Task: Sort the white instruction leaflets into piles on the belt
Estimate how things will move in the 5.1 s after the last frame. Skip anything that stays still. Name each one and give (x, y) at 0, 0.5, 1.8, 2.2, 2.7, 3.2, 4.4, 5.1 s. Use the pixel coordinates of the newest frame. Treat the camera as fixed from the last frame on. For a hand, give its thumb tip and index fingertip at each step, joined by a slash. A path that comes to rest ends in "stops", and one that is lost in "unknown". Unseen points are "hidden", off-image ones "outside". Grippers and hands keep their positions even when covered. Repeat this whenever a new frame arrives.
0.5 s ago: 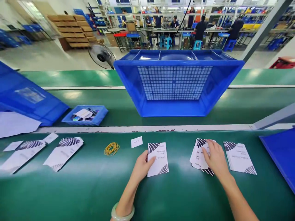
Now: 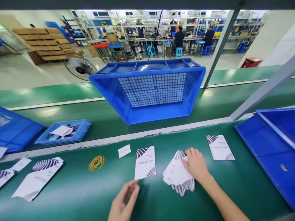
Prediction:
loose stack of white instruction leaflets: (180, 173) outside (172, 200) (166, 178) (164, 173) (162, 174) (122, 185) outside
white instruction leaflet: hidden hidden hidden (168, 175) (170, 170) (169, 170) (157, 149) (79, 217)
left hand: (140, 190)/(138, 184) outside (171, 198)/(183, 190) (164, 187)/(174, 172) (163, 181)/(171, 170) (161, 179)/(168, 169) (123, 186)/(140, 159) outside
right hand: (184, 159)/(185, 154) outside/(153, 217) (156, 174)/(160, 169) (172, 164)/(175, 165) (176, 161)/(175, 160) (176, 161)/(174, 165) (162, 144)/(164, 135) (98, 190)/(83, 192)

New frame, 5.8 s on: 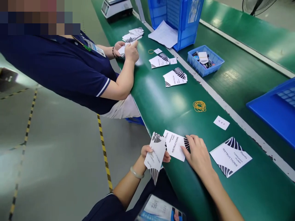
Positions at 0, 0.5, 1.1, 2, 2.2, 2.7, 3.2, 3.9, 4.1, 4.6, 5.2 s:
loose stack of white instruction leaflets: (155, 157) (165, 155) (206, 172) (229, 214) outside (226, 218) (223, 207) outside outside (251, 204) outside
white instruction leaflet: (176, 145) (200, 158) outside outside outside outside outside hidden hidden hidden hidden
left hand: (151, 152)/(165, 155) (158, 156)/(175, 150) (199, 164)/(213, 155) (221, 208)/(238, 207) outside (224, 208)/(239, 219) (222, 202)/(236, 205) outside outside (249, 204)/(254, 202) (251, 220)/outside
right hand: (184, 146)/(185, 138) (205, 168)/(205, 171) outside outside outside outside outside/(276, 212) outside outside outside outside

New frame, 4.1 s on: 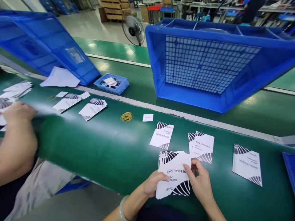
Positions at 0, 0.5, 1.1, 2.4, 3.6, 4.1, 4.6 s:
loose stack of white instruction leaflets: (174, 174) (175, 152) (180, 160) (175, 151) (180, 161) (176, 155) (180, 162)
white instruction leaflet: (176, 174) (217, 155) (204, 145) hidden hidden hidden hidden
white instruction leaflet: hidden hidden hidden (212, 155) (203, 146) hidden hidden
white instruction leaflet: hidden hidden hidden hidden (183, 161) (209, 158) (204, 149)
left hand: (168, 180)/(177, 172) (171, 153)/(179, 149) (176, 162)/(185, 158) (170, 150)/(176, 147) (179, 159)/(184, 159) (172, 151)/(183, 151) (180, 159)/(185, 160)
right hand: (186, 165)/(189, 169) (228, 150)/(223, 149) (191, 155)/(192, 158) (222, 152)/(217, 152) (196, 155)/(195, 155) (221, 150)/(221, 150) (194, 156)/(194, 161)

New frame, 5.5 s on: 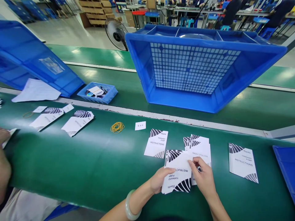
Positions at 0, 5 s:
loose stack of white instruction leaflets: (177, 171) (172, 160)
left hand: (177, 170)/(182, 170) (168, 156)/(175, 154)
right hand: (190, 162)/(191, 167) (218, 157)/(216, 159)

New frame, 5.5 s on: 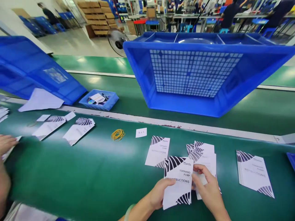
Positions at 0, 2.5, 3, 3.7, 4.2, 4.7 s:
loose stack of white instruction leaflets: (178, 182) (184, 187) (178, 187) (181, 186) (187, 189) (176, 178)
white instruction leaflet: hidden (186, 187) (209, 179) hidden hidden hidden
white instruction leaflet: hidden hidden (178, 188) (211, 178) (219, 190) hidden
white instruction leaflet: hidden hidden hidden hidden (189, 189) (210, 177)
left hand: (177, 181)/(188, 178) (180, 185)/(186, 179) (176, 182)/(190, 178) (180, 188)/(185, 181) (185, 188)/(191, 182) (175, 176)/(181, 169)

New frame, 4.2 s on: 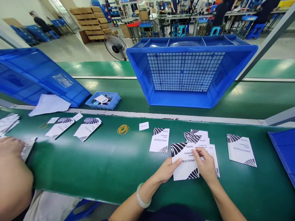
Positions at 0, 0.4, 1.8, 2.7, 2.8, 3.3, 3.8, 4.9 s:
loose stack of white instruction leaflets: (185, 161) (176, 155) (197, 154) (192, 174) (192, 177) (189, 189) (177, 216) (193, 193)
white instruction leaflet: (186, 161) (203, 151) hidden hidden hidden hidden hidden hidden
left hand: (183, 160)/(188, 157) (175, 152)/(180, 149) (185, 164)/(185, 149) unknown
right hand: (194, 152)/(192, 153) (214, 145)/(212, 146) (207, 143)/(207, 137) unknown

